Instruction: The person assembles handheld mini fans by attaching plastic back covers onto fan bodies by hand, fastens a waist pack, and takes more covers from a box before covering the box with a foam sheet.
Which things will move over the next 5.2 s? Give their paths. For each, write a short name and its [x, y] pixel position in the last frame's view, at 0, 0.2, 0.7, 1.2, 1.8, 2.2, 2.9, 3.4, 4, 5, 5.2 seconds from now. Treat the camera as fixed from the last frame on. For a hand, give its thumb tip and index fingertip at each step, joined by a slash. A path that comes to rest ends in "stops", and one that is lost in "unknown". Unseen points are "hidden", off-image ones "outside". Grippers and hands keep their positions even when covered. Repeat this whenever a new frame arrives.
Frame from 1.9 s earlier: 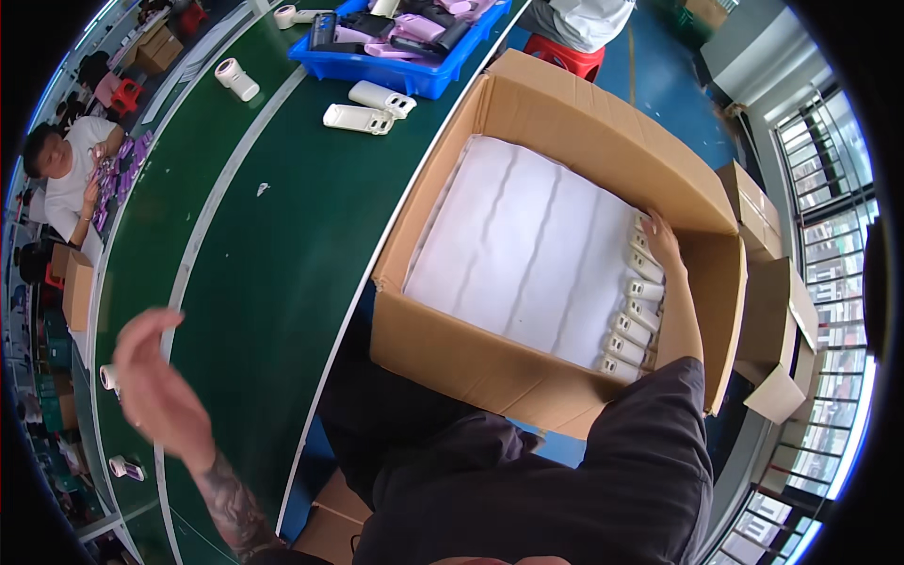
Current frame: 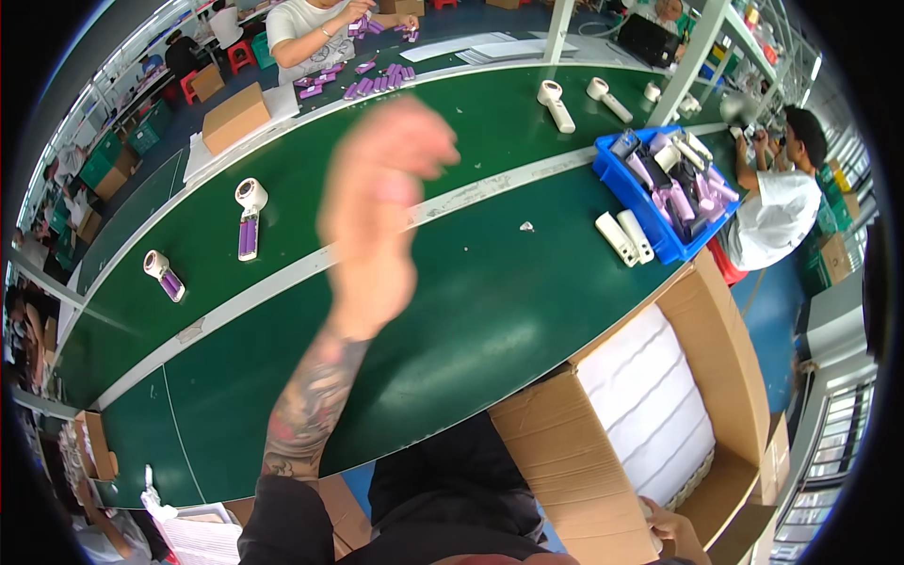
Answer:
white mini fan with purple batteries: [250, 216] [250, 216] [250, 216] [250, 216] [250, 216] [250, 216] [246, 216] [281, 225] [277, 217] [300, 220] [316, 206]
bunch of white plastic covers: hidden hidden [647, 503] [657, 430] [564, 231] [551, 253] stops
white plastic back cover: hidden hidden hidden hidden hidden [536, 193] [426, 178] [343, 226] [320, 234] [324, 236] [333, 228]
right hand: [631, 532]/[633, 492] [635, 533]/[635, 493] [633, 513]/[631, 479] [670, 435]/[656, 411] [553, 242]/[571, 190] [551, 216]/[561, 170] [421, 163]/[414, 162] [352, 238]/[354, 212] [343, 257]/[331, 223] [343, 260]/[340, 231] [346, 240]/[332, 225]

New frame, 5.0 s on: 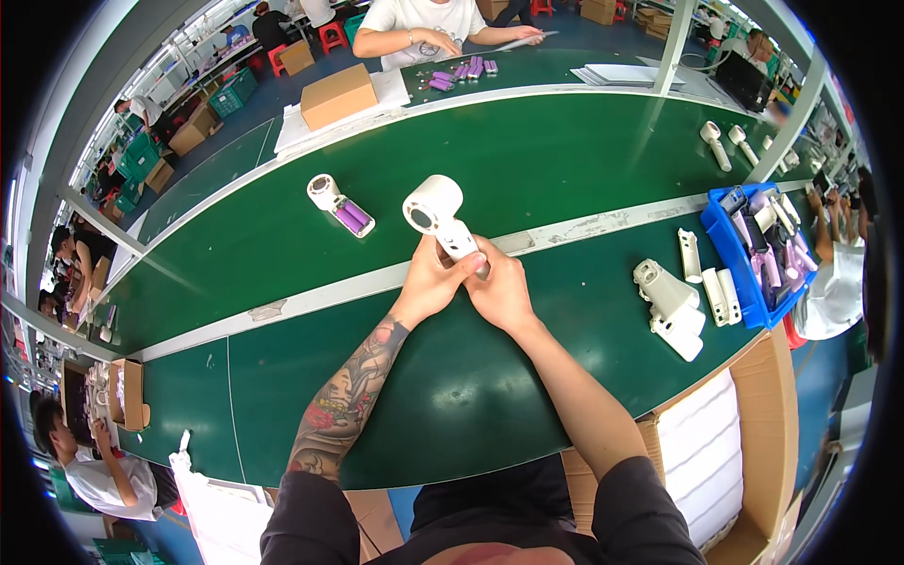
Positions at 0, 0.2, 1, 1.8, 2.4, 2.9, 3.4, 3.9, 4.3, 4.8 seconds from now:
white mini fan with purple batteries: [446, 226] [475, 218] [495, 150] stops
white mini fan with purple batteries: [339, 205] [339, 205] [361, 190] [457, 211] [483, 218] [490, 209] [483, 215] [471, 220] [492, 219] [514, 212]
white plastic back cover: [462, 246] [482, 243] [499, 165] stops
white plastic back cover: [689, 256] [689, 256] [689, 256] [542, 224] [508, 231] [493, 236] [497, 238] [487, 238] [502, 240] [508, 236]
left hand: [470, 254]/[465, 226] [426, 224]/[431, 215] [378, 219]/[354, 189] [469, 218]/[469, 201] [465, 217]/[484, 209] [483, 225]/[492, 206] [496, 244]/[488, 207] [500, 251]/[495, 225] [440, 214]/[453, 213] [513, 263]/[506, 212]
right hand: [465, 268]/[465, 238] [476, 251]/[461, 232] [622, 192]/[625, 170] [561, 199]/[557, 191] [506, 240]/[513, 219] [491, 252]/[497, 223] [492, 261]/[501, 225] [493, 265]/[495, 233] [515, 239]/[487, 240] [518, 232]/[490, 240]

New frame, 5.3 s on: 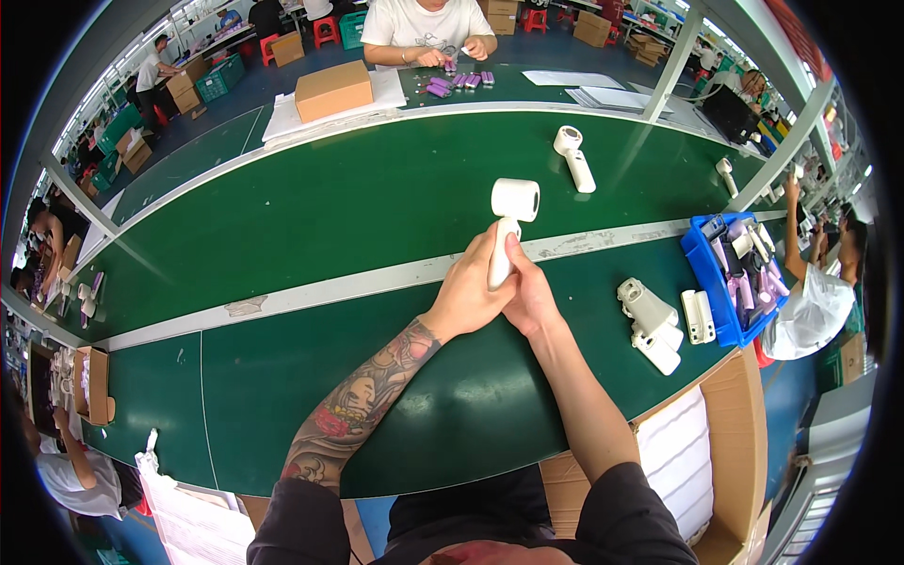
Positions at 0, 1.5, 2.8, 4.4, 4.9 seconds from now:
white mini fan with purple batteries: [508, 226] [648, 179] stops
white plastic back cover: [503, 253] [651, 194] stops
left hand: [510, 282]/[505, 225] [456, 230]/[469, 230] [594, 381]/[599, 380] unknown
right hand: [513, 236]/[487, 242] [487, 261]/[478, 251] [705, 529]/[702, 529] [699, 533]/[698, 537] [682, 537]/[686, 543]

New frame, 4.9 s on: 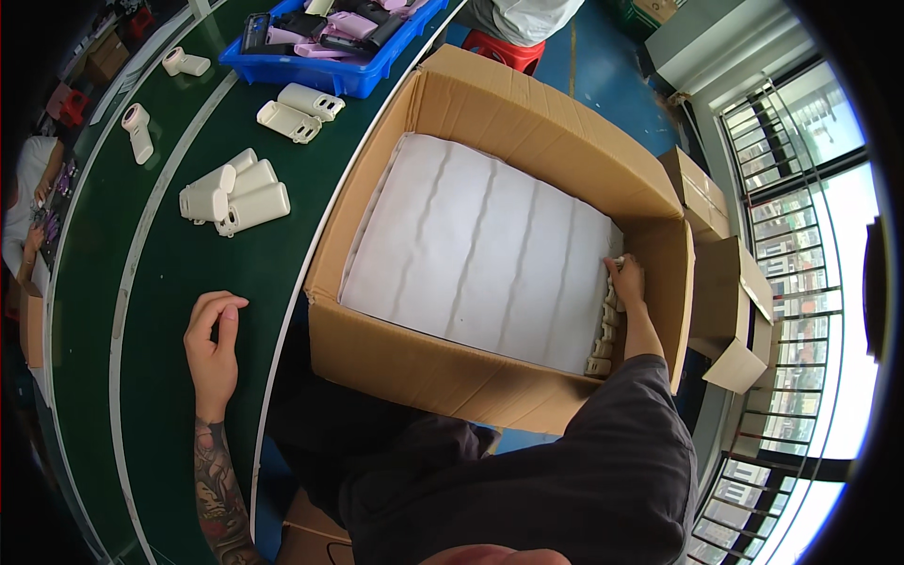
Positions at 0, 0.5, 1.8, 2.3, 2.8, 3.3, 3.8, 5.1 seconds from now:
bunch of white plastic covers: [616, 278] [627, 292] [626, 304] [624, 244] [295, 126] [277, 130] stops
right hand: [607, 260]/[619, 259] [616, 262]/[620, 258] [621, 309]/[621, 282] [611, 230]/[620, 209] [271, 128]/[274, 102] [234, 95]/[251, 89] [585, 186]/[575, 177] [610, 355]/[609, 334]

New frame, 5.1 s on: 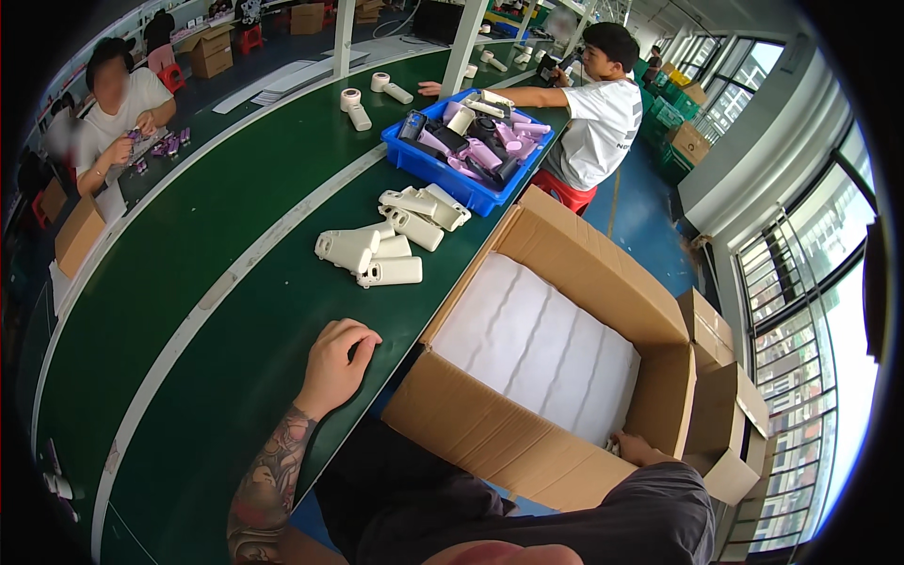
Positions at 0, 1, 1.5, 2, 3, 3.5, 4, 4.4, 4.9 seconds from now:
bunch of white plastic covers: [613, 445] [613, 447] [592, 396] [547, 307] [409, 227] stops
white plastic back cover: hidden hidden hidden hidden [430, 241] [430, 241] [430, 241] [430, 241] [467, 294]
white foam sheet: [537, 346] [537, 346] [537, 346] [537, 346] [537, 346] [537, 346] [537, 346] [554, 360] [554, 361]
left hand: [371, 343]/[376, 343] [371, 344]/[375, 343] [371, 343]/[376, 345] [371, 342]/[374, 344] [372, 343]/[376, 343] [365, 339]/[370, 342] [363, 339]/[369, 341] [470, 343]/[487, 326] [456, 312]/[457, 308]
right hand: [611, 463]/[612, 445] [611, 463]/[608, 456] [607, 464]/[603, 459] [551, 314]/[551, 287] [602, 322]/[598, 320] [615, 377]/[610, 372] [623, 384]/[619, 377] [639, 399]/[635, 390] [638, 395]/[636, 383]

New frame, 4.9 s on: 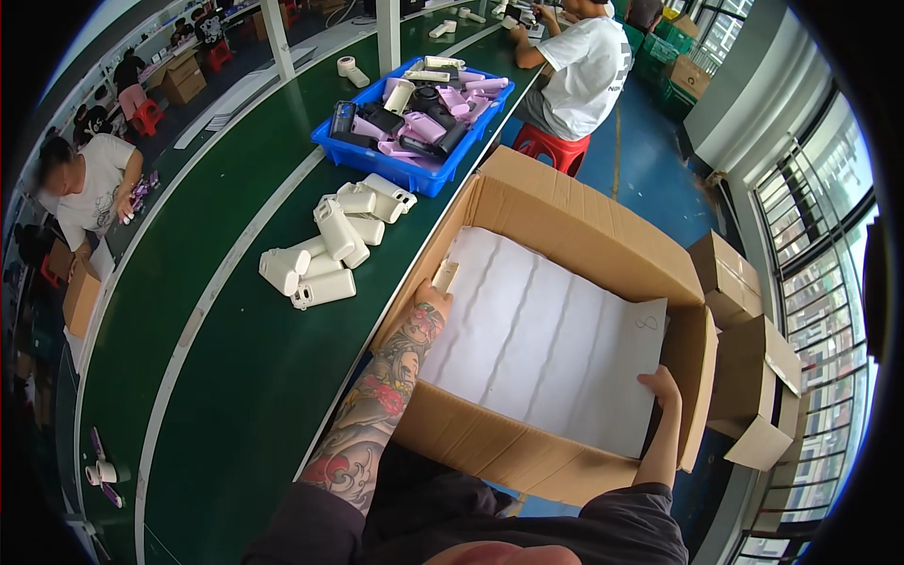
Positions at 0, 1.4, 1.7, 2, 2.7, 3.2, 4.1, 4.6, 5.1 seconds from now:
white plastic back cover: [444, 277] [163, 336] stops
white foam sheet: [547, 339] [705, 235] [739, 97] [152, 154] hidden outside hidden hidden hidden
left hand: [438, 296]/[440, 290] [284, 345]/[262, 304] [226, 237]/[252, 175] [55, 412]/[58, 345] unknown
right hand: [648, 367]/[646, 352] [840, 317]/[836, 301] unknown

